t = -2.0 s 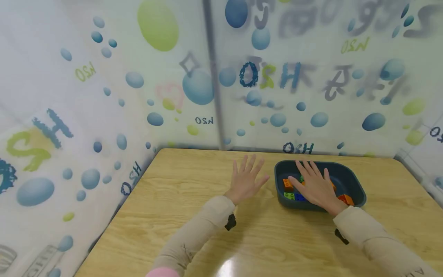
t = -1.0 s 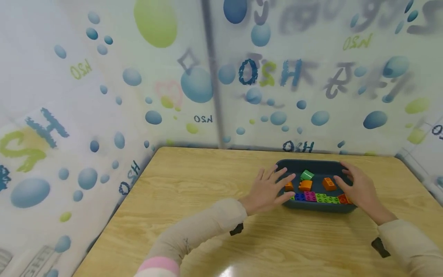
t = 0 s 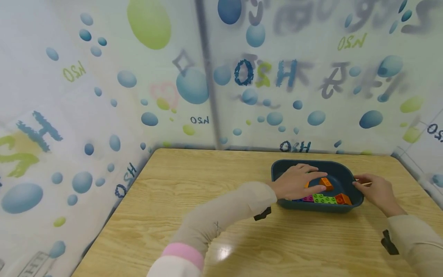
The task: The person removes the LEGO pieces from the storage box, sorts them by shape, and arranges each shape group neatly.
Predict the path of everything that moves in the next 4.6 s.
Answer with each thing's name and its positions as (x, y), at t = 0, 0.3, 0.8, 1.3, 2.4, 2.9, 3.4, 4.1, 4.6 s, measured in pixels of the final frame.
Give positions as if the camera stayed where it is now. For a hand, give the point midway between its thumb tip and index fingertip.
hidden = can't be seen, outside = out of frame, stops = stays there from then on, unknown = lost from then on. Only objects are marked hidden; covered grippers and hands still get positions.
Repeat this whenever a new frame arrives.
left hand: (322, 181) (326, 187) (335, 186) (341, 193) (343, 200) (341, 201) (339, 200) (338, 196) (337, 194)

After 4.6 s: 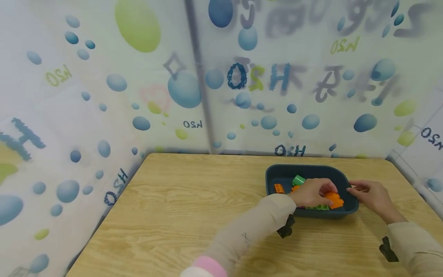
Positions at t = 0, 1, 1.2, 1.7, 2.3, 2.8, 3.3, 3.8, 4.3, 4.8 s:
orange rectangular LEGO brick: (334, 200) (347, 244) (348, 248) (350, 250) (348, 250) (347, 249) (346, 249) (348, 242) stops
left hand: (332, 200) (344, 240) (344, 244) (346, 248) (343, 246) (347, 250) (347, 250) (348, 244) stops

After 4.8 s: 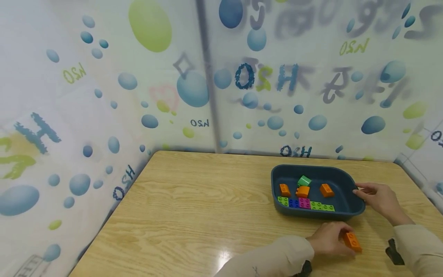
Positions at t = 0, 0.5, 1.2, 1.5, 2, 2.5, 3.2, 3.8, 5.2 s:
left hand: (351, 242) (342, 244) (333, 202) (323, 188) (322, 185) (327, 190) (329, 194) (325, 196) (324, 198)

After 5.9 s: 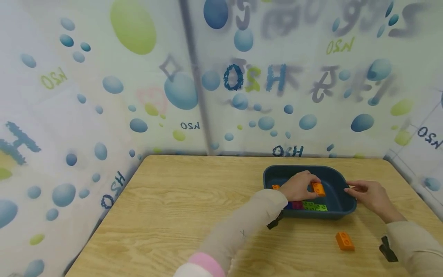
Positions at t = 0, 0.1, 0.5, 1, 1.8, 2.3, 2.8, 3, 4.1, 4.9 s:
orange rectangular LEGO brick: (318, 189) (319, 188) (318, 186) (321, 204) (324, 234) (324, 239) stops
left hand: (317, 190) (316, 190) (315, 189) (318, 205) (323, 236) (322, 241) (320, 240) (320, 240) (311, 239) (294, 210)

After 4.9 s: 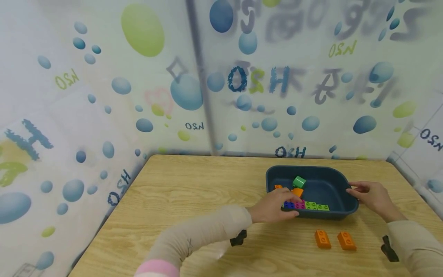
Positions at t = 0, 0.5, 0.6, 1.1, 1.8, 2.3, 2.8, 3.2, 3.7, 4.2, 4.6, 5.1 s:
orange rectangular LEGO brick: (278, 188) (278, 188) (278, 188) hidden hidden hidden (289, 192) (290, 192) (292, 193) (291, 192) (291, 191) (292, 189)
left hand: (296, 209) (290, 192) (290, 191) (292, 191) (288, 190) (287, 191) (289, 192) (291, 193) (293, 193) (291, 193) (291, 192) (291, 189)

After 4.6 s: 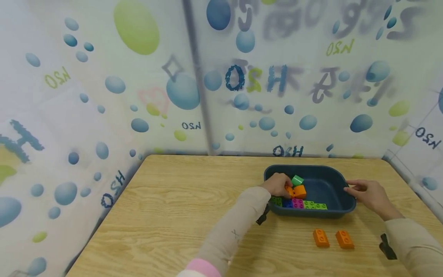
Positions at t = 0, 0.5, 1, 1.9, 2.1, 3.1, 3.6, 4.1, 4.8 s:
orange rectangular LEGO brick: (290, 191) (291, 188) (294, 195) (298, 214) (300, 223) (300, 240) stops
left hand: (289, 192) (289, 189) (292, 197) (298, 216) (300, 225) (300, 241) stops

